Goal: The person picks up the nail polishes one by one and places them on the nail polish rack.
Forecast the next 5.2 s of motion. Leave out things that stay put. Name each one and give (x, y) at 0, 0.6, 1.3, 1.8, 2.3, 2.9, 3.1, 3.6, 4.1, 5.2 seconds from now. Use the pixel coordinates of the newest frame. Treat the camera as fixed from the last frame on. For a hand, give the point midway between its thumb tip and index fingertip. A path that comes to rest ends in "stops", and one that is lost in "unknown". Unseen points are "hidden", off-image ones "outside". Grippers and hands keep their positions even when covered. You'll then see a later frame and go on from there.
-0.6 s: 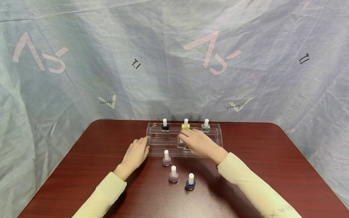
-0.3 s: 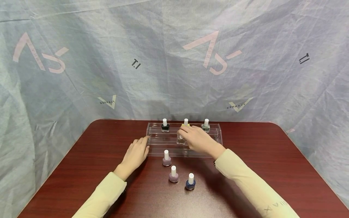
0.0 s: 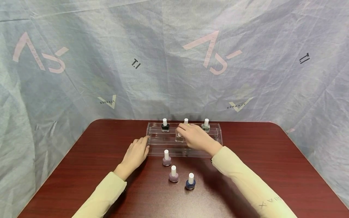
right hand: (182, 134) (180, 132) (178, 134) (177, 135) (177, 135) (176, 135) (175, 135) (175, 134) (177, 137) (184, 152)

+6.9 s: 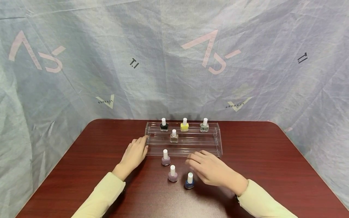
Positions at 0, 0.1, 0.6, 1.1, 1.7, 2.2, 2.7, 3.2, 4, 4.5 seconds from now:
dark blue nail polish bottle: (190, 182) (190, 182) (190, 182) (190, 182) (189, 183) (189, 183) (189, 180) (192, 173) (197, 155) (199, 146)
right hand: (189, 166) (188, 167) (187, 174) (187, 178) (187, 179) (191, 179) (193, 176) (195, 168) (200, 151) (202, 142)

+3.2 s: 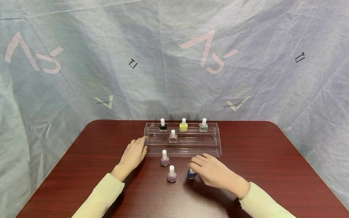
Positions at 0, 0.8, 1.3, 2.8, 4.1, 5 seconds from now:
dark blue nail polish bottle: (191, 173) (195, 155) (197, 145) (197, 135) stops
right hand: (194, 168) (199, 151) (201, 142) (199, 130) (196, 132) (193, 132)

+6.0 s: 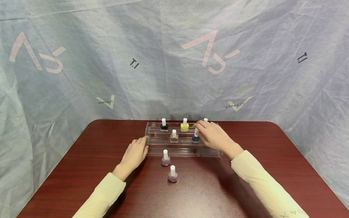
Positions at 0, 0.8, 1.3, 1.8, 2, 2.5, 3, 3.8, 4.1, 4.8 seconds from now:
right hand: (195, 131) (190, 137) (185, 146) (183, 155) (182, 157) (179, 163) (176, 167) (170, 171) (170, 171) (172, 172)

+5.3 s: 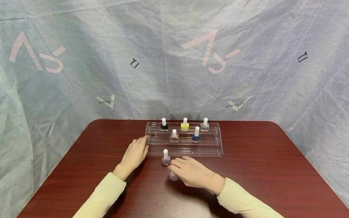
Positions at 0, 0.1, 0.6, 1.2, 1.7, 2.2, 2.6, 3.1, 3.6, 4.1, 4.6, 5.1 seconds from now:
mauve nail polish bottle: (173, 175) (174, 175) (176, 171) (179, 163) (179, 155) (179, 148) (178, 147) (176, 146) (174, 147) stops
right hand: (174, 171) (175, 170) (177, 166) (180, 158) (181, 150) (180, 145) (179, 143) (178, 141) (176, 142) (174, 143) (173, 142) (171, 142)

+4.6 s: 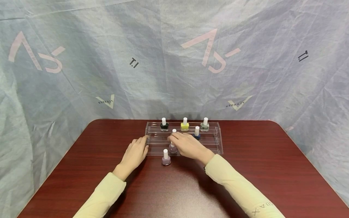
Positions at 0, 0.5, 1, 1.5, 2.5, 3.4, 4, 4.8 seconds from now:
right hand: (173, 142) (171, 142) (171, 141) (172, 141) (170, 145) (166, 154) (164, 155) (167, 154)

